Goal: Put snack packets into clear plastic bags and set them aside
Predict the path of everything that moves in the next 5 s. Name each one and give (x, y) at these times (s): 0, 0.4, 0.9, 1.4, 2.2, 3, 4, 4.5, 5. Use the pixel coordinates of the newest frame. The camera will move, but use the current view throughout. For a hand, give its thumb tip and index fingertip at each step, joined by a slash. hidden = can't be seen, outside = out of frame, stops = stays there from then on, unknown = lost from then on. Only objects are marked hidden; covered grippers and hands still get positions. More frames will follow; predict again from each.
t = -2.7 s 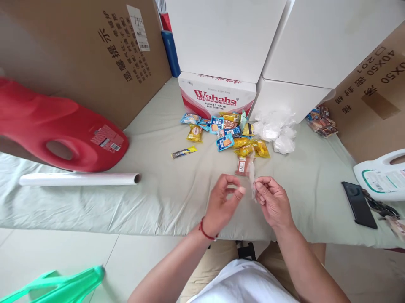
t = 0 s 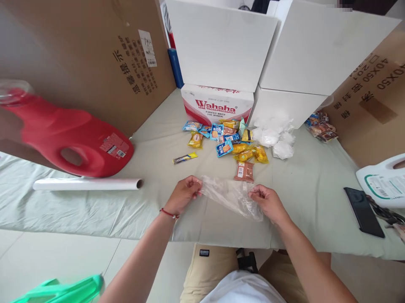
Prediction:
clear plastic wrap sheet: (230, 195) (223, 194) (219, 197) (224, 204) (223, 208) (222, 204) (214, 189) (219, 196) (221, 196)
left hand: (204, 181)/(198, 184) (207, 195)/(204, 198) (222, 199)/(221, 203) (201, 188)/(201, 196) (198, 203)/(211, 194) (202, 189)/(206, 194) (194, 174)/(195, 179) (193, 171)/(194, 179) unknown
right hand: (249, 192)/(252, 194) (245, 219)/(240, 221) (232, 220)/(226, 205) (247, 188)/(249, 191) (235, 200)/(231, 202) (237, 195)/(234, 195) (228, 174)/(229, 181) (210, 227)/(205, 232) (196, 241)/(189, 236)

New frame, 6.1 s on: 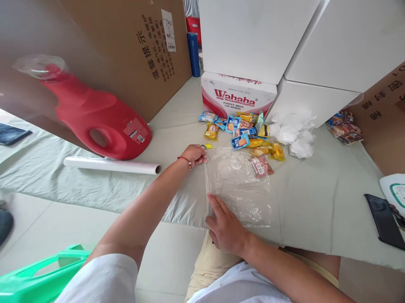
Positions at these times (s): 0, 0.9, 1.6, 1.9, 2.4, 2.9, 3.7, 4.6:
clear plastic wrap sheet: (240, 187) (237, 188) (237, 187) (239, 188) (237, 189) (240, 194) (234, 196) (234, 198)
left hand: (207, 154)/(205, 151) (207, 151)/(204, 149) (209, 153)/(205, 150) (214, 186)/(207, 182) (197, 187)/(199, 191) (223, 178)/(229, 176) (228, 169)/(228, 160) (223, 164)/(226, 156)
right hand: (211, 226)/(207, 225) (211, 220)/(205, 222) (204, 226)/(201, 219) (204, 225)/(200, 217) (211, 208)/(205, 197) (194, 211)/(200, 200) (241, 188)/(243, 173) (264, 170)/(268, 165)

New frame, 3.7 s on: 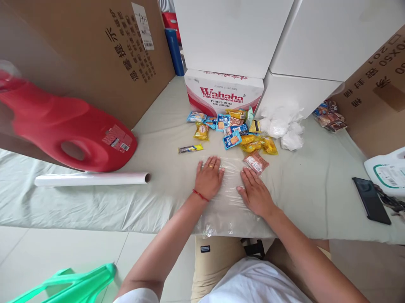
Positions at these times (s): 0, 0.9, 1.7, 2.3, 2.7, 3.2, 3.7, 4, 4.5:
brown snack packet: (256, 162) (258, 165) (240, 126) (218, 142) stops
yellow snack packet with black stripe: (255, 126) (255, 126) (255, 126) (255, 126) (256, 125) (263, 123) (225, 184) (227, 182) (223, 182)
left hand: (223, 169)/(222, 159) (217, 164)/(220, 155) (211, 158)/(214, 152) (216, 161)/(217, 153) stops
right hand: (237, 186)/(238, 171) (258, 165)/(262, 161) (230, 152)/(227, 151) (209, 252)/(199, 231) (263, 131)/(259, 126) (259, 132)/(263, 120) (238, 180)/(218, 181) (248, 157)/(243, 156) (221, 189)/(221, 175)

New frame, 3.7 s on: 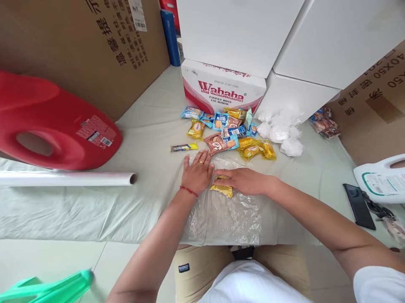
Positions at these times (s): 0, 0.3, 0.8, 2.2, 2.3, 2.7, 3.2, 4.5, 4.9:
yellow snack packet with black stripe: (221, 188) (223, 185) (219, 185) (258, 135) (258, 135) (258, 135) (258, 135) (258, 135) (256, 132)
mint green snack packet: (249, 117) (249, 117) (249, 117) (226, 187) (225, 193) (219, 192) (231, 191) (223, 185) (223, 185)
right hand: (236, 185)/(214, 184) (247, 160)/(242, 159) (217, 193)/(217, 178) (231, 181)/(231, 180) (230, 183)/(233, 176) (220, 207)/(220, 184) (236, 195)/(232, 180) (254, 152)/(249, 149) (254, 141)/(261, 136)

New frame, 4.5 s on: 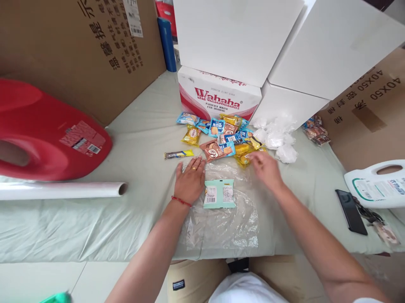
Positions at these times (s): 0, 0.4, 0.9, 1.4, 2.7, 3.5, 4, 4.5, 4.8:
clear plastic wrap sheet: (221, 210) (221, 210) (221, 211) (220, 211) (218, 207) (217, 211) (217, 212) (214, 206) (212, 205)
yellow snack packet with black stripe: (254, 143) (252, 141) (236, 177) (220, 196) (219, 198) (219, 202) (216, 198) (210, 196) (210, 196)
left hand: (203, 173)/(207, 162) (202, 172)/(206, 162) (203, 172)/(206, 163) (202, 170)/(204, 160) (216, 209)/(226, 187) (216, 202)/(220, 194) (214, 195)/(213, 195) (197, 188)/(185, 167) (193, 188)/(191, 166)
right hand: (250, 161)/(245, 158) (249, 149)/(256, 144) (236, 184)/(234, 165) (227, 189)/(224, 175) (227, 169)/(225, 171) (226, 172)/(225, 173) (222, 202)/(219, 204) (222, 206)/(222, 208) (221, 206)/(220, 206)

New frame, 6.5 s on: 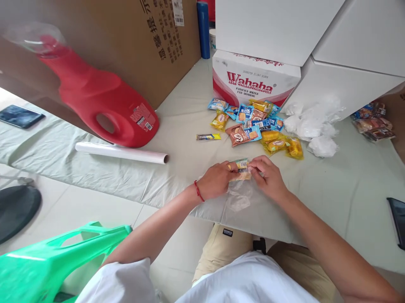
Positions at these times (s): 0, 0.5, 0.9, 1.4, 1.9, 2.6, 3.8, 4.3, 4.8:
clear plastic wrap sheet: (239, 182) (233, 177) (224, 169) (227, 170) (227, 165) (227, 167) (242, 174) (235, 171) (239, 172)
yellow snack packet with black stripe: (242, 172) (236, 171) (236, 171) (234, 171) (232, 169) (233, 170) (238, 174) stops
mint green snack packet: (240, 167) (232, 169) (233, 170) (230, 169) (231, 166) (231, 167) (238, 171) stops
left hand: (227, 179)/(242, 180) (227, 201)/(232, 180) (203, 168)/(205, 171) (213, 190)/(209, 209) (221, 163)/(205, 158) (208, 157)/(208, 158) (233, 168)/(239, 171) (233, 169)/(220, 158) (236, 171)/(227, 164)
right hand: (251, 169)/(246, 169) (239, 163)/(239, 166) (240, 164)/(239, 167) (241, 165)/(240, 165) (241, 165)/(241, 165) (241, 167)/(232, 163) (242, 168)/(236, 161) (245, 180)/(247, 175) (254, 174)/(256, 161)

